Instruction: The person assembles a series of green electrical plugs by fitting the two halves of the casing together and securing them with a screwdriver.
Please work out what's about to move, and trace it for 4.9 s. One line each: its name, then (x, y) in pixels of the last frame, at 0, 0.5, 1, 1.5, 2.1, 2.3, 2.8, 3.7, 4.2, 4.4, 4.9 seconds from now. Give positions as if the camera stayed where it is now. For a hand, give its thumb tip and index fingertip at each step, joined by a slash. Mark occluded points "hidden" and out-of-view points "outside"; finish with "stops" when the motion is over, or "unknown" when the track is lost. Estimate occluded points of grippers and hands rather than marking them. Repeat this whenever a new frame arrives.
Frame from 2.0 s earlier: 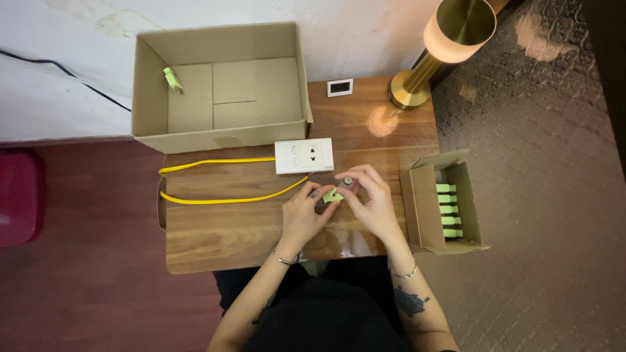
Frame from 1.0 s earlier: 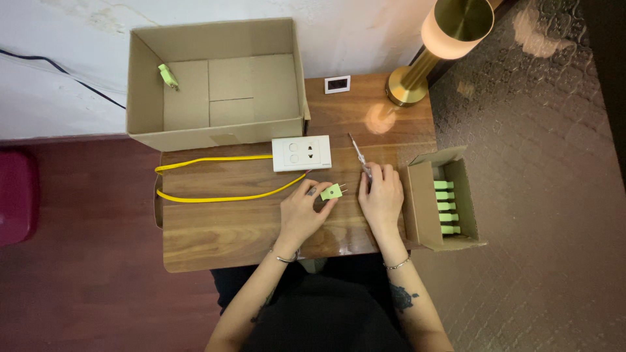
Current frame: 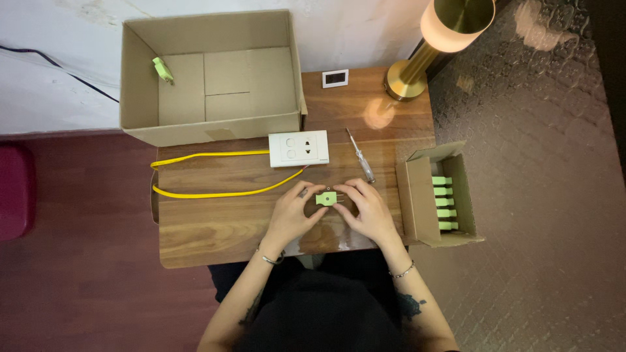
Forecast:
green plug cover half: (327, 198) (327, 198) (328, 198) (335, 180) (333, 184) (336, 179) stops
metal plug prong: hidden hidden hidden (339, 198) (340, 197) (340, 198) (339, 197) (339, 196) (341, 187) stops
right hand: (334, 205)/(335, 189) (334, 207)/(334, 192) (333, 206)/(334, 192) (342, 188)/(343, 174) (341, 189)/(338, 186) (344, 186)/(342, 183) (344, 186)/(342, 184) (344, 195)/(343, 196) (350, 190)/(348, 188) (349, 190)/(349, 188) (340, 201)/(341, 197)

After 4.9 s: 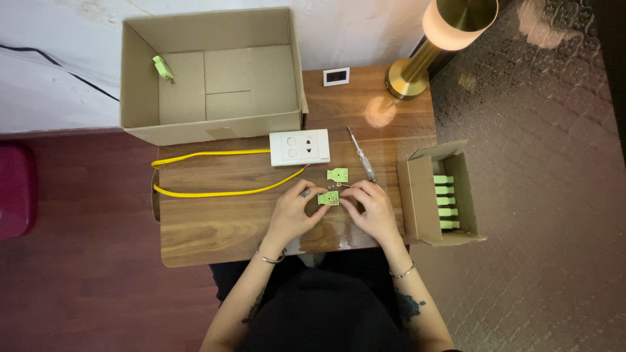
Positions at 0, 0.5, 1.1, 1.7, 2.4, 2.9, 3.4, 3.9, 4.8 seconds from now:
left hand: (326, 209)/(326, 194) (326, 208)/(326, 195) (326, 210)/(325, 191) (255, 332)/(254, 328) outside unknown

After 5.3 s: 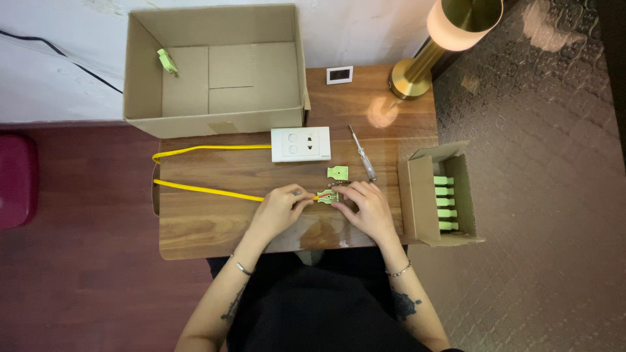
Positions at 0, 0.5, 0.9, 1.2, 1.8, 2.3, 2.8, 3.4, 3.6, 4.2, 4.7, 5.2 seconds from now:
metal plug prong: hidden hidden hidden (342, 187) (344, 188) (335, 198) (337, 199) (341, 199) (341, 199) (341, 199) hidden hidden
right hand: (333, 204)/(333, 192) (333, 204)/(333, 192) (332, 204)/(334, 191) (345, 192)/(344, 187) (349, 191)/(348, 190) (345, 199)/(340, 201) (343, 201)/(340, 201) (351, 186)/(350, 183) (351, 187)/(349, 186) (344, 193)/(343, 192) (335, 198)/(336, 196) (335, 198)/(335, 194)

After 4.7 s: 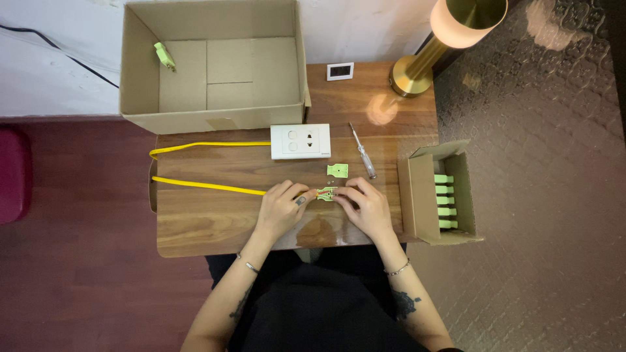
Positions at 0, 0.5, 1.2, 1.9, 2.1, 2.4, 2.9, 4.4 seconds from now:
green plug cover half: (337, 170) (337, 170) (336, 172) (342, 169) (341, 170) (344, 177) (328, 196) (329, 197)
left hand: (313, 194)/(313, 195) (312, 194)/(313, 195) (313, 195)/(312, 195) (312, 195)/(313, 195) (312, 195)/(312, 196) (313, 196)/(312, 196) (313, 197)/(312, 197) (327, 204)/(327, 194)
right hand: (335, 196)/(337, 194) (336, 197)/(336, 193) (339, 180)/(335, 169) (342, 177)/(345, 162) (341, 180)/(345, 164) (342, 188)/(344, 170) (330, 204)/(329, 189) (333, 203)/(333, 195)

